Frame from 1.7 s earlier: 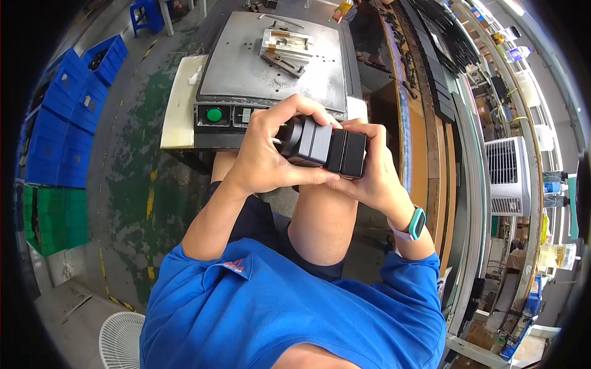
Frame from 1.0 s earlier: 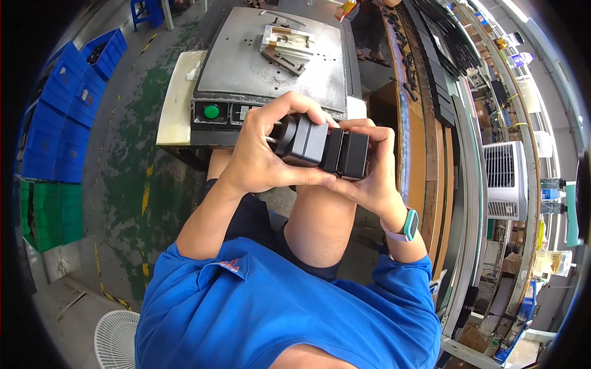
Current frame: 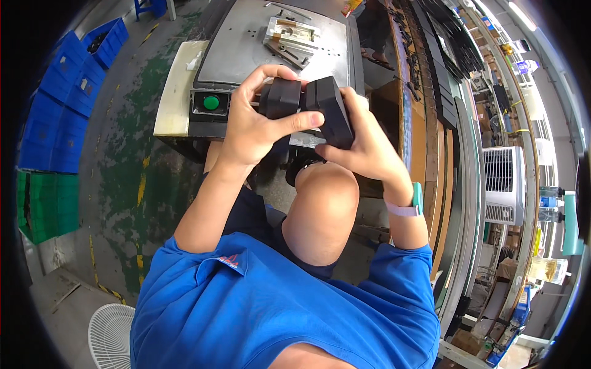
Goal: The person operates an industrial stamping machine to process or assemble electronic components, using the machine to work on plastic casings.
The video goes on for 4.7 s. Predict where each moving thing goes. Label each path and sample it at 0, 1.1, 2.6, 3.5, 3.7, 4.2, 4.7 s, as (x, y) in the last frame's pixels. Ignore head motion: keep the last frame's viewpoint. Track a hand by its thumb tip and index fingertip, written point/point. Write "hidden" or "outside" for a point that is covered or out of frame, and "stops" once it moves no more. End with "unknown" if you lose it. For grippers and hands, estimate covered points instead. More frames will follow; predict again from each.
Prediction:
black power adapter: (281, 99) (197, 123) hidden hidden hidden hidden hidden
black power adapter: (331, 111) (296, 29) stops
black power adapter: hidden hidden hidden hidden hidden (440, 228) (436, 256)
left hand: (317, 120)/(297, 80) (210, 135)/(190, 102) (345, 213)/(348, 191) (355, 228)/(358, 204) (348, 218)/(352, 194) (348, 215)/(358, 189) (361, 222)/(375, 198)
right hand: (326, 149)/(333, 95) (304, 79)/(304, 36) (445, 76)/(459, 74) (430, 102)/(443, 99) (432, 124)/(446, 119) (440, 211)/(460, 210) (420, 254)/(448, 252)

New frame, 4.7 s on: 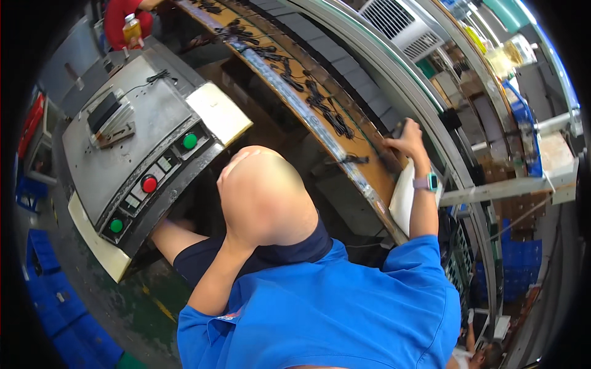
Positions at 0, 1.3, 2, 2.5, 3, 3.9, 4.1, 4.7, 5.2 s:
black power adapter: (103, 112) (133, 258) (116, 195) (396, 42) hidden hidden hidden hidden hidden
black power adapter: (399, 132) (109, 104) (107, 112) (107, 112) (107, 112) (106, 110) (90, 129) (129, 250) (106, 156)
black power adapter: hidden hidden hidden (385, 124) (385, 124) (455, 20) (254, 23) (108, 114) (113, 105)
left hand: (278, 196)/(267, 165) (120, 259)/(115, 243) (122, 206)/(105, 184) (169, 249)/(175, 227) (191, 223)/(181, 211) (103, 116)/(85, 102) (83, 139)/(73, 121) (148, 242)/(125, 236) (116, 157)/(89, 137)
right hand: (383, 144)/(407, 119) (118, 101)/(107, 92) (168, 187)/(133, 136) (391, 49)/(402, 40) (384, 123)/(408, 105) (438, 24)/(452, 7) (244, 40)/(249, 9) (126, 122)/(101, 106) (151, 184)/(123, 137)

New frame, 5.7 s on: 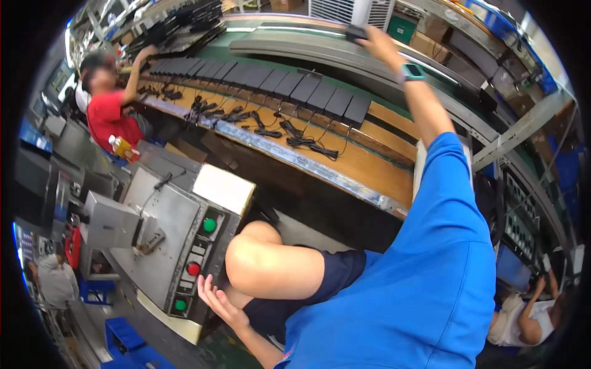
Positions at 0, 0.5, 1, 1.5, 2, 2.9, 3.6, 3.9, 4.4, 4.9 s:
black power adapter: (138, 231) (138, 231) (135, 230) (172, 336) (190, 321) (182, 320) (213, 69) (389, 60) hidden hidden
black power adapter: (356, 110) (342, 104) (229, 97) (133, 213) (131, 243) (135, 237) (135, 237) (135, 237) (135, 237) (128, 236)
black power adapter: (338, 103) (338, 103) (338, 103) (338, 103) (338, 103) (338, 103) (338, 103) (338, 103) (350, 61) (177, 131)
left hand: (216, 291)/(208, 277) (224, 276)/(220, 270) (138, 235)/(117, 230) (179, 336)/(172, 319) (201, 308)/(185, 306) (198, 307)/(177, 311) (211, 290)/(195, 274) (246, 305)/(242, 298) (206, 284)/(193, 274) (128, 244)/(113, 236)
right hand: (357, 41)/(363, 32) (346, 120)/(358, 95) (257, 96)/(243, 64) (143, 203)/(123, 190) (142, 230)/(125, 241) (207, 223)/(168, 220) (231, 93)/(225, 77) (379, 64)/(387, 52) (346, 75)/(345, 31) (189, 141)/(171, 115)

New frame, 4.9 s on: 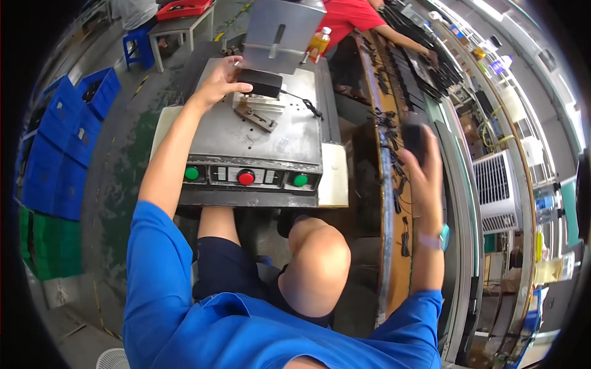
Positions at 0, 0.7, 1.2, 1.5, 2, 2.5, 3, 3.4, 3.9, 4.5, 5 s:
black power adapter: (260, 83) (191, 190) (266, 156) (469, 160) hidden hidden hidden hidden hidden hidden hidden
black power adapter: (414, 140) (261, 92) (261, 92) (261, 92) (261, 92) (261, 92) (206, 172) (194, 210) (218, 167) (484, 238) hidden
black power adapter: (446, 239) (446, 239) (446, 239) (446, 239) (443, 233) (534, 225) (302, 90) (255, 88) (263, 90) stops
left hand: (248, 84)/(247, 59) (202, 195)/(189, 172) (265, 145)/(260, 114) (215, 206)/(221, 187) (250, 228)/(252, 217) (247, 95)/(233, 74) (176, 165)/(202, 135) (203, 208)/(191, 187) (230, 173)/(219, 139) (218, 215)/(230, 214) (272, 233)/(278, 227)
right hand: (402, 151)/(419, 125) (289, 141)/(280, 97) (264, 180)/(262, 148) (463, 171)/(477, 166) (426, 229)/(447, 221) (522, 219)/(542, 212) (305, 102)/(312, 78) (264, 102)/(253, 79) (276, 192)/(287, 130) (478, 242)/(486, 241) (418, 206)/(440, 208)

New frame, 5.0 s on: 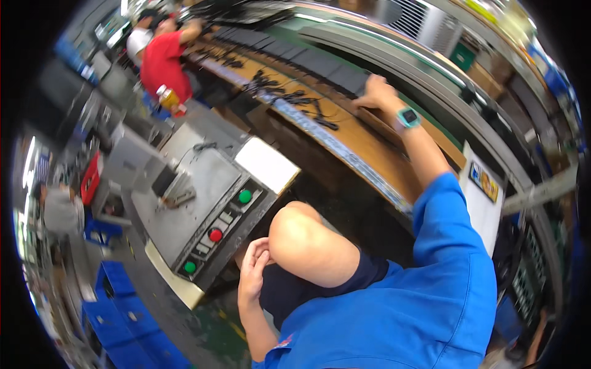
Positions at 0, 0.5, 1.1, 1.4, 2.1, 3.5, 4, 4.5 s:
black power adapter: (164, 180) (164, 180) (187, 275) (209, 286) (210, 157) hidden hidden hidden
black power adapter: (364, 88) (344, 42) (172, 159) (163, 184) (168, 180) (168, 180) (149, 218) (197, 288)
black power adapter: (349, 79) (349, 79) (349, 79) (349, 79) (349, 79) (400, 45) (231, 132) (160, 181)
left hand: (263, 252)/(266, 242) (162, 199)/(142, 197) (170, 283)/(171, 260) (214, 282)/(199, 277) (188, 228)/(172, 203) (160, 201)/(148, 198) (145, 226)/(133, 210) (208, 283)/(187, 281)
right hand: (353, 105)/(373, 83) (345, 51)/(346, 23) (179, 161)/(167, 145) (182, 188)/(159, 177) (215, 170)/(213, 163) (398, 49)/(400, 32) (235, 130)/(237, 129) (175, 183)/(154, 177)

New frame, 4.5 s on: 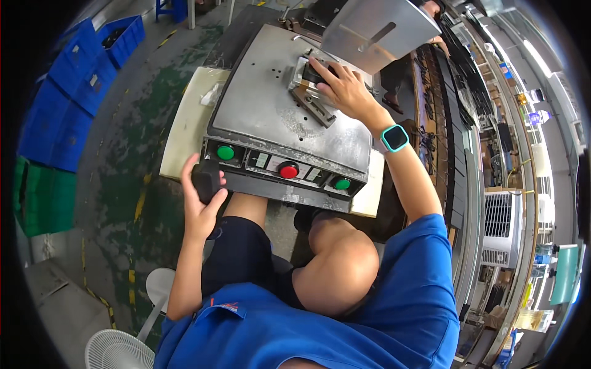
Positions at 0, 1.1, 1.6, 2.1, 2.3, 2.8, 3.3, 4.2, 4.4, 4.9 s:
black power adapter: (206, 180) (472, 284) hidden hidden hidden hidden hidden hidden hidden hidden
black power adapter: (319, 72) (315, 79) (315, 79) (314, 78) (329, 75) (212, 196) (264, 150) hidden hidden hidden
black power adapter: (455, 220) (455, 220) (454, 212) (520, 214) (443, 156) (320, 74) (327, 80) stops
black power adapter: (455, 207) (455, 207) (455, 207) (455, 207) (455, 207) (455, 207) (455, 207) (455, 207) (455, 202) (535, 259)
left hand: (221, 191)/(205, 160) (250, 235)/(257, 227) (312, 246)/(318, 231) (302, 83)/(303, 42) (318, 79)/(319, 37) (221, 191)/(212, 165) (281, 163)/(274, 121) (266, 225)/(270, 216) (304, 229)/(309, 222) (257, 92)/(257, 85)
right hand: (319, 91)/(318, 61) (471, 283)/(475, 284) (434, 203)/(449, 209) (511, 209)/(526, 204) (432, 163)/(443, 149) (320, 94)/(320, 63) (316, 193)/(341, 138) (464, 243)/(470, 249) (442, 189)/(456, 200) (524, 237)/(539, 246)

